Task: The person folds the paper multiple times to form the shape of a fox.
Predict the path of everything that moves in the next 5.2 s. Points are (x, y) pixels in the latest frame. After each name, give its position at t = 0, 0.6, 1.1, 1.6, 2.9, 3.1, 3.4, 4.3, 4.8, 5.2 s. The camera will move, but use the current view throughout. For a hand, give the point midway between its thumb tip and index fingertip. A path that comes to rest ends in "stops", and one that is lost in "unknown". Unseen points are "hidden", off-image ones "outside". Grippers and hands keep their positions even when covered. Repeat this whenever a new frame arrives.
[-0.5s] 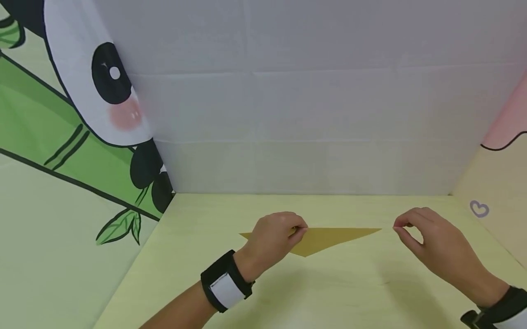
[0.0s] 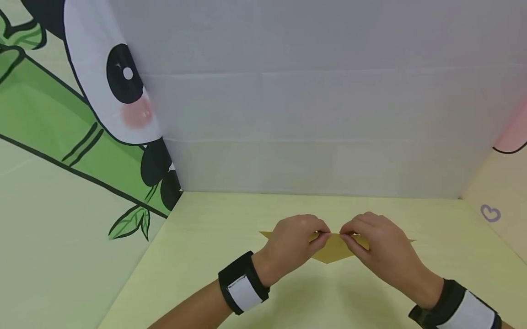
yellow folded paper: (334, 247) (338, 248) (336, 249) (336, 247) (367, 252) (360, 251) (353, 252) (333, 259) (329, 286) (331, 292)
left hand: (320, 236) (328, 236) (320, 236) (310, 233) (281, 219) (298, 227) (296, 230) (273, 230) (273, 256) (276, 261)
right hand: (334, 238) (335, 240) (335, 240) (343, 242) (374, 247) (368, 246) (366, 245) (391, 248) (370, 270) (367, 274)

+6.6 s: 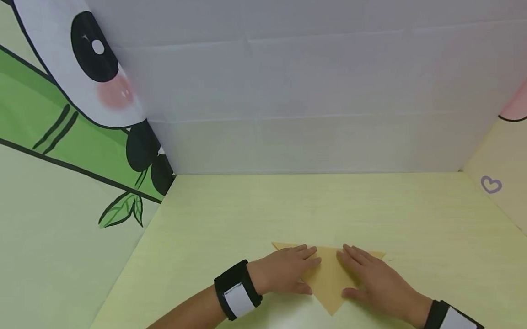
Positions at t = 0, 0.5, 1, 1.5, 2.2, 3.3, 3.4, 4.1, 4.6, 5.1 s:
yellow folded paper: (329, 271) (327, 271) (327, 271) (326, 271) (327, 270) (327, 262) (327, 261) (335, 260) stops
left hand: (306, 275) (299, 278) (298, 276) (298, 275) (298, 276) (300, 261) (301, 258) (318, 275) stops
right hand: (332, 272) (329, 277) (328, 277) (328, 280) (328, 275) (334, 262) (334, 262) (334, 261) (334, 269) (335, 269)

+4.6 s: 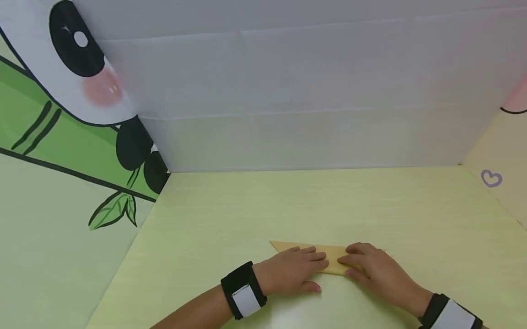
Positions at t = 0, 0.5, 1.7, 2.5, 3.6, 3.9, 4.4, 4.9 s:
right hand: (333, 267) (333, 267) (333, 268) (333, 268) (328, 273) (328, 277) (331, 277) (340, 278)

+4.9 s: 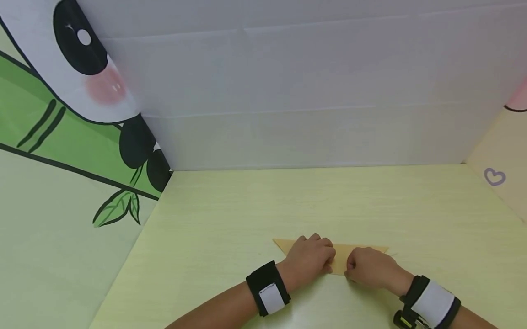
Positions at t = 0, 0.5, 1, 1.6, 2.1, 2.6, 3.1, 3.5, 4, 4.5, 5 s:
yellow folded paper: (338, 258) (341, 260) (343, 259) (338, 257) (337, 258) (338, 256) (337, 257) (336, 256) (332, 258) (330, 258) (327, 258)
left hand: (321, 267) (320, 267) (320, 268) (320, 267) (321, 256) (319, 271) (319, 271) (316, 270) (309, 270) (301, 269) (291, 268)
right hand: (343, 276) (358, 280) (358, 271) (338, 276) stops

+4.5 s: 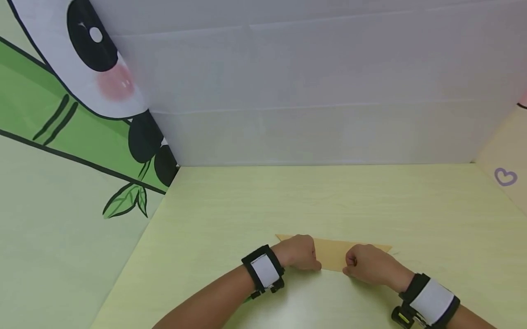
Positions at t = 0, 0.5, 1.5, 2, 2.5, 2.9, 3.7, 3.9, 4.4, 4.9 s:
yellow folded paper: (333, 254) (330, 254) (332, 254) (337, 255) (337, 255) (339, 256) (338, 247) (342, 247) (347, 230) (352, 222)
left hand: (303, 264) (294, 263) (305, 268) (318, 263) (318, 264) (320, 262) (322, 256) (323, 247) (328, 221) (334, 211)
right hand: (341, 272) (341, 273) (340, 272) (341, 273) (342, 266) (335, 259) (339, 253) (342, 246) (346, 225) (348, 211)

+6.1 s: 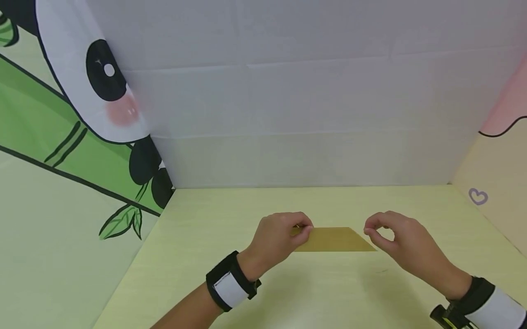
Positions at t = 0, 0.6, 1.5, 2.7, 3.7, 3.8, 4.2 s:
yellow folded paper: (327, 239) (334, 245) (333, 244) (335, 246) (324, 245) (323, 248) (325, 256)
left hand: (303, 231) (319, 235) (306, 234) (302, 233) (286, 240) (286, 244) (287, 262)
right hand: (357, 234) (332, 241) (342, 240) (350, 241) (343, 248) (343, 251) (344, 267)

